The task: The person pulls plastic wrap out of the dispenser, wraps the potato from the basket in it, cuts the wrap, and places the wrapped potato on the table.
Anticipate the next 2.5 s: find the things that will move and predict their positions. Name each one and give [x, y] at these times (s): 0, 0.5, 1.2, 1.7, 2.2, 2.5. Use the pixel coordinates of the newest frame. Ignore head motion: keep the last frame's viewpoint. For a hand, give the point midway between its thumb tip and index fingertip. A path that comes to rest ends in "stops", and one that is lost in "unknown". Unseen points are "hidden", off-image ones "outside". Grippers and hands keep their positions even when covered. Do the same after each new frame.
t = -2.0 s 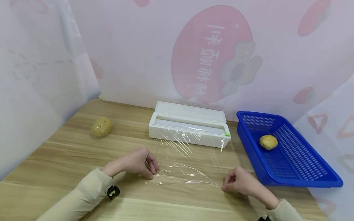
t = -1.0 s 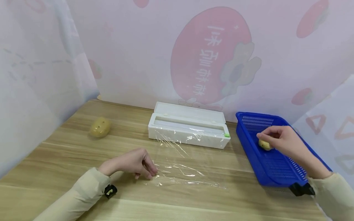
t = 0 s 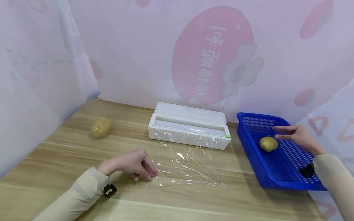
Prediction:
yellow potato: [268, 144] [268, 144] [266, 143] [265, 136] [270, 127] [266, 121]
right hand: [266, 132] [263, 139] [256, 142] [256, 134] [260, 125] [257, 120]

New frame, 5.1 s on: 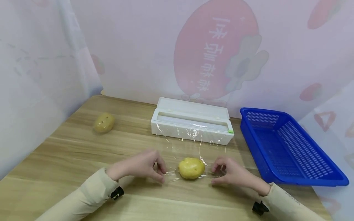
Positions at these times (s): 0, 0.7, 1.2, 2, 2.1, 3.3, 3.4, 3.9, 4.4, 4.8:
yellow potato: [191, 168] [191, 168] [191, 168] [191, 168] [191, 168] [192, 170] [192, 170] [194, 167] [194, 165] [194, 159]
clear plastic wrap sheet: [189, 155] [189, 155] [189, 154] [190, 154] [191, 154] [192, 151] [192, 151] [193, 148] [193, 147] [193, 145]
left hand: [158, 178] [156, 183] [153, 183] [153, 171] [156, 170] [185, 171] [186, 170] [187, 170] [189, 166] [188, 160]
right hand: [204, 176] [207, 179] [211, 180] [213, 177] [212, 177] [212, 171] [211, 170] [213, 167] [212, 162] [210, 155]

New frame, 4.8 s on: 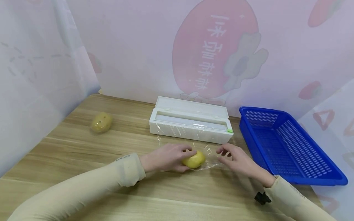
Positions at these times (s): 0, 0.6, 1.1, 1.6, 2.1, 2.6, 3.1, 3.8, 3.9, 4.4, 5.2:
yellow potato: [193, 159] [191, 153] [191, 154] [191, 156] [190, 152] [190, 148] [189, 149] [188, 147] [189, 147] [190, 144] [190, 142]
left hand: [186, 160] [186, 151] [187, 153] [185, 151] [183, 146] [183, 143] [183, 143] [180, 146] [180, 147] [181, 143] [178, 143]
right hand: [209, 155] [186, 152] [185, 151] [187, 150] [187, 153] [186, 148] [186, 148] [184, 148] [184, 147] [184, 144] [188, 143]

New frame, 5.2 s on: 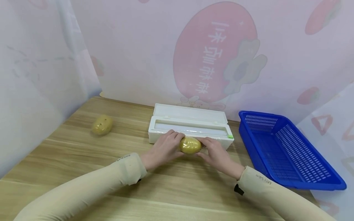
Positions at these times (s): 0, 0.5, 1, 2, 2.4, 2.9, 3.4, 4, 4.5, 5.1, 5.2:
right hand: [188, 146] [188, 147] [188, 148] [187, 148] [187, 147] [187, 147] [187, 146] [187, 146] [213, 132] [218, 135] [218, 135]

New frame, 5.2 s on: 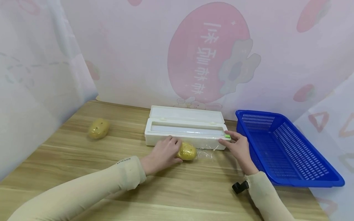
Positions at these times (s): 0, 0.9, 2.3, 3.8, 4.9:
yellow potato: [186, 151] hidden hidden [190, 178] [190, 178]
green slide cutter: [227, 136] [227, 136] [227, 136] [194, 134] [149, 130]
left hand: [174, 151] [197, 145] [221, 136] [188, 134] [142, 130]

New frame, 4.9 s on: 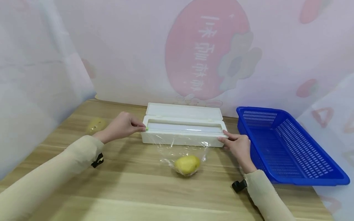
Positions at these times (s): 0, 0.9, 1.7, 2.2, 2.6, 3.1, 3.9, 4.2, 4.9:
yellow potato: [187, 165] [187, 165] [187, 165] [187, 165] [187, 165] [187, 165] [187, 165] [187, 165] [187, 185]
clear plastic wrap sheet: [184, 155] [184, 155] [189, 167] [186, 177] [186, 185] [186, 187] [189, 182] [189, 182] [187, 188]
left hand: [140, 129] [159, 144] [163, 147] [153, 166] [153, 190] [156, 185] [159, 178] [157, 175] [178, 179]
right hand: [213, 134] [216, 138] [217, 139] [221, 156] [220, 171] [214, 182] [211, 176] [212, 173] [190, 168]

